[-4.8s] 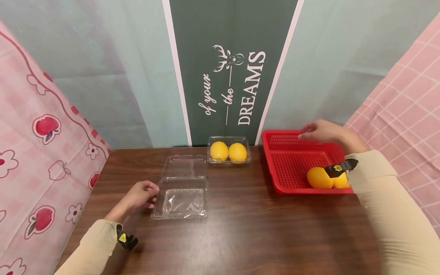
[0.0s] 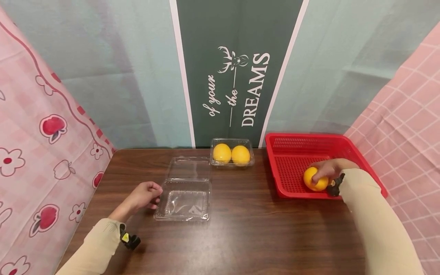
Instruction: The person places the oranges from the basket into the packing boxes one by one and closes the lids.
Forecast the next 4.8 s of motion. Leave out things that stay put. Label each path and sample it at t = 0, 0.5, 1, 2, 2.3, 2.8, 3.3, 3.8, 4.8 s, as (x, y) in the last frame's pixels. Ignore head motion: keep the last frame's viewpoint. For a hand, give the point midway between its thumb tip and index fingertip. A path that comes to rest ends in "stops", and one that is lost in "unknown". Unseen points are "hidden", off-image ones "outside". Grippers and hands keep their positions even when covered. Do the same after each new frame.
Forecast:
orange: (315, 179) (314, 166) (308, 156) (284, 157) (274, 160) (257, 161) (240, 169) (223, 177) (194, 204)
right hand: (316, 177) (316, 166) (310, 156) (286, 162) (276, 164) (259, 164) (242, 172) (224, 180) (194, 205)

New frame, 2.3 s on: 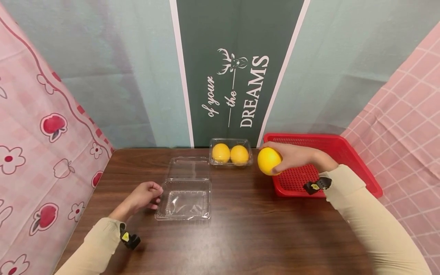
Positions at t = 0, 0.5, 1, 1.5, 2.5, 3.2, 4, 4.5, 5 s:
orange: (270, 161) (254, 162) (237, 169) (220, 176) (191, 201) (183, 206) (177, 208) (174, 206) (170, 206)
right hand: (272, 165) (255, 165) (238, 172) (220, 179) (190, 203) (181, 209) (177, 209) (173, 207) (169, 207)

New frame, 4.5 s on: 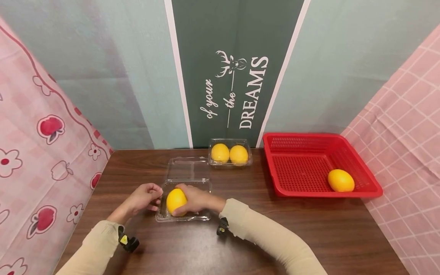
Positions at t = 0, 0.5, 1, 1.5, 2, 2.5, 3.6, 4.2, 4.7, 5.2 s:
right hand: (176, 202) (172, 202) (173, 202) (177, 202) (181, 201) (188, 196) (204, 188) (217, 186) (229, 185) (242, 182)

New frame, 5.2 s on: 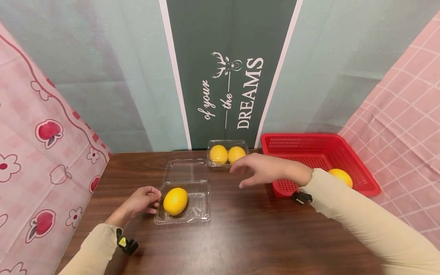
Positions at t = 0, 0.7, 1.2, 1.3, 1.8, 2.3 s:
right hand: (240, 182) (258, 166) (275, 157) (281, 154) (299, 149) (310, 150)

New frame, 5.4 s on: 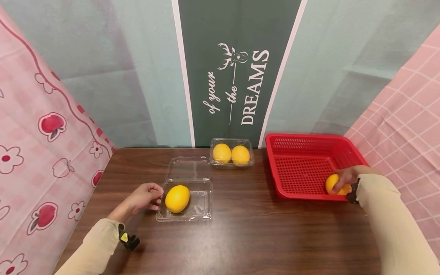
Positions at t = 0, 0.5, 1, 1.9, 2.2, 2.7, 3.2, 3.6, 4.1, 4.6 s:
orange: hidden hidden hidden (333, 172) (327, 168) (318, 164) (306, 156) (300, 154) (287, 158) (272, 163)

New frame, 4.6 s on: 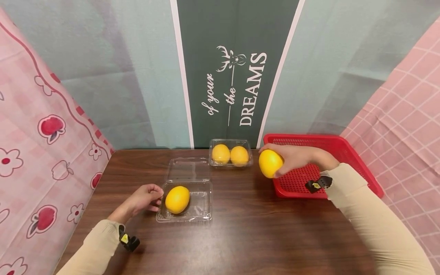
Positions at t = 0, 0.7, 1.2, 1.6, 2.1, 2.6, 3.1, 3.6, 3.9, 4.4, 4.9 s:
orange: (271, 163) (250, 165) (238, 172) (232, 179) (221, 192) (210, 200) (203, 204) (201, 206) stops
right hand: (273, 169) (252, 169) (240, 176) (231, 183) (221, 195) (211, 202) (202, 207) (200, 209) (200, 207) (200, 210) (201, 206)

